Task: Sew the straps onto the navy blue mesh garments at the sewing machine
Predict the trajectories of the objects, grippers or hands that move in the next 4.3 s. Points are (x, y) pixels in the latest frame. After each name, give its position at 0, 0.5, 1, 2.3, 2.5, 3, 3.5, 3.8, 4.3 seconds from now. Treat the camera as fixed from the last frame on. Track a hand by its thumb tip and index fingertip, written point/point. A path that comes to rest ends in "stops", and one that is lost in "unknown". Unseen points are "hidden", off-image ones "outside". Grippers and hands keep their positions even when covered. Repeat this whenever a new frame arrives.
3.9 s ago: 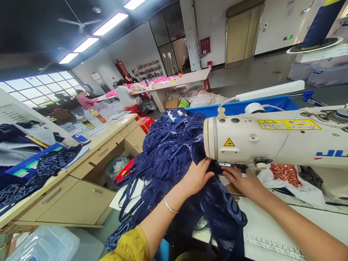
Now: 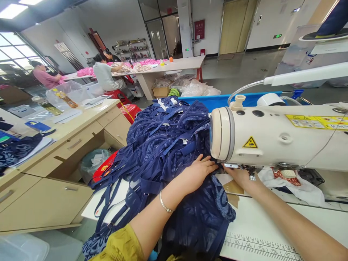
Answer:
right hand: (228, 164)/(219, 161) (226, 165)/(220, 160) (230, 169)/(221, 165) (234, 173)/(221, 167) (233, 173)/(221, 167) (233, 171)/(223, 168) stops

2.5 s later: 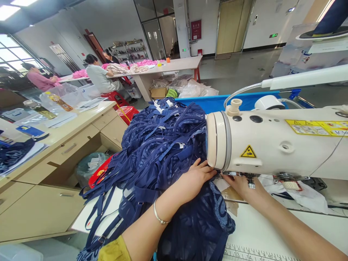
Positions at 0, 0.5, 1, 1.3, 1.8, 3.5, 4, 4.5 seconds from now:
navy blue mesh garment: (202, 215) (204, 214) (204, 214) (204, 214) (204, 215) (193, 203) (190, 198) (192, 179)
left hand: (207, 177)/(218, 178) (204, 178)/(218, 176) (204, 177)/(218, 175) (203, 177)/(218, 175) (204, 178)/(217, 175) (197, 173)/(207, 166) (191, 163)/(201, 158) (202, 142)/(202, 130)
right hand: (232, 178)/(219, 171) (232, 175)/(221, 172) (231, 175)/(222, 171) (231, 174)/(222, 171) (232, 175)/(222, 172) (230, 173)/(219, 171) (271, 152)/(267, 134) (275, 153)/(275, 131)

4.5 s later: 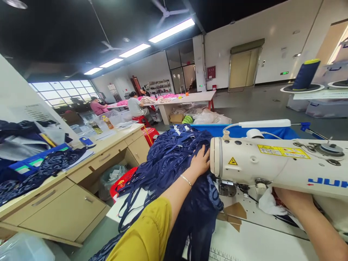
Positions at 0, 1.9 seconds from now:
left hand: (211, 160)/(211, 150) (219, 187)/(220, 186)
right hand: (273, 175)/(271, 155) (233, 191)/(230, 189)

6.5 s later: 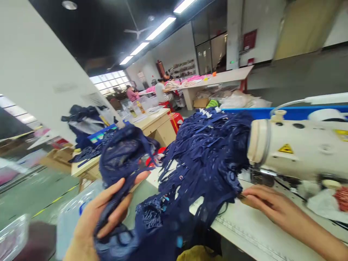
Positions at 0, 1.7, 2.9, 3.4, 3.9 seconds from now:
navy blue mesh garment: (124, 185) (243, 198) (237, 194) (239, 192) (240, 200)
left hand: (127, 182)/(141, 177) (240, 168)/(248, 158) (250, 175)/(251, 175) (246, 168)/(252, 173) (243, 174)/(253, 172)
right hand: (252, 200)/(244, 198) (248, 195)/(236, 186) unknown

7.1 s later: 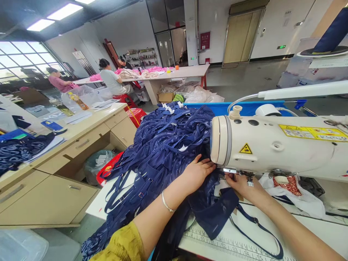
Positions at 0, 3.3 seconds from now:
navy blue mesh garment: (207, 199) (180, 195)
left hand: (209, 173)/(216, 169) (193, 185)/(199, 178)
right hand: (228, 175)/(229, 179) (271, 160)/(266, 143)

